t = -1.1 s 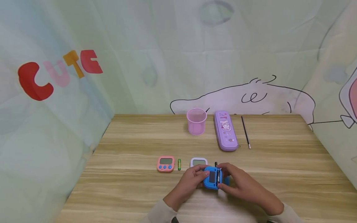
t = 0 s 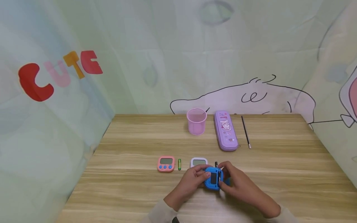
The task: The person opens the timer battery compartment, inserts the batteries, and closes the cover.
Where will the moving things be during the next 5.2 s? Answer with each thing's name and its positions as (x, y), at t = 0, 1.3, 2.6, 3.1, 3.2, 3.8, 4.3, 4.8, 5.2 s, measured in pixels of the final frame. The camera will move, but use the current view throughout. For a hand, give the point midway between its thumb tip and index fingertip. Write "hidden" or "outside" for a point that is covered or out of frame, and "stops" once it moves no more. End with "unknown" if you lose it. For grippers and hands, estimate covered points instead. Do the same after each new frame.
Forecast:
blue battery cover: (227, 181) (227, 181) (227, 178) (228, 178) (228, 178) (227, 172) stops
right hand: (210, 174) (215, 171) (218, 177) (219, 177) (219, 176) (219, 170) (218, 168) stops

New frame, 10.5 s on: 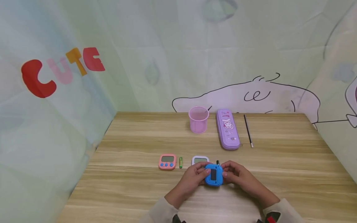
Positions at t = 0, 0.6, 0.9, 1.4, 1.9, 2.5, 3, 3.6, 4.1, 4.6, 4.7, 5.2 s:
blue digital timer: (214, 175) (213, 175) (213, 175) (214, 175) (213, 175) (213, 174) (212, 172) (212, 169) (215, 165) stops
blue battery cover: (220, 175) (220, 176) (220, 175) (220, 176) (220, 176) (220, 174) (219, 172) (219, 170) (222, 166) hidden hidden hidden

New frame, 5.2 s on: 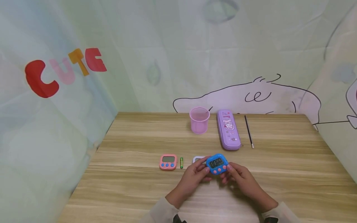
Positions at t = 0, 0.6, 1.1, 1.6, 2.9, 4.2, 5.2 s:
blue digital timer: (217, 164) (217, 165) (218, 166) (218, 169) (228, 167) (244, 165) (245, 163)
left hand: (203, 161) (203, 162) (203, 162) (204, 163) (203, 163) (197, 158) (193, 162)
right hand: (217, 168) (217, 167) (215, 164) (214, 166) (220, 165) (237, 165) (239, 164)

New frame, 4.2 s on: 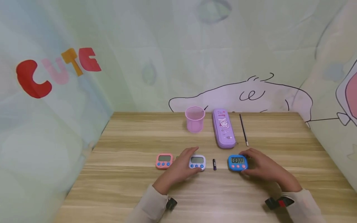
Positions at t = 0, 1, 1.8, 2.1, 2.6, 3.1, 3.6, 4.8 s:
white digital timer: (197, 162) (197, 162) (197, 161) (197, 161) (196, 159) (199, 156) (203, 153) (206, 157)
right hand: (232, 163) (234, 162) (234, 161) (234, 158) (234, 153) (219, 158) (209, 149) (205, 152)

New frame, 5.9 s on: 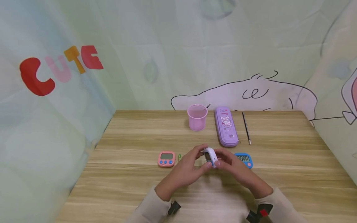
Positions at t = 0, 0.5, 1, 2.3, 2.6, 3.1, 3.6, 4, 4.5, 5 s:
white digital timer: (211, 157) (210, 160) (209, 164) (208, 164) (207, 166) (206, 166) stops
left hand: (203, 153) (202, 157) (200, 162) (198, 157) (197, 158) (197, 159) stops
right hand: (206, 155) (204, 160) (202, 163) (201, 163) (200, 164) (202, 159) (202, 160) stops

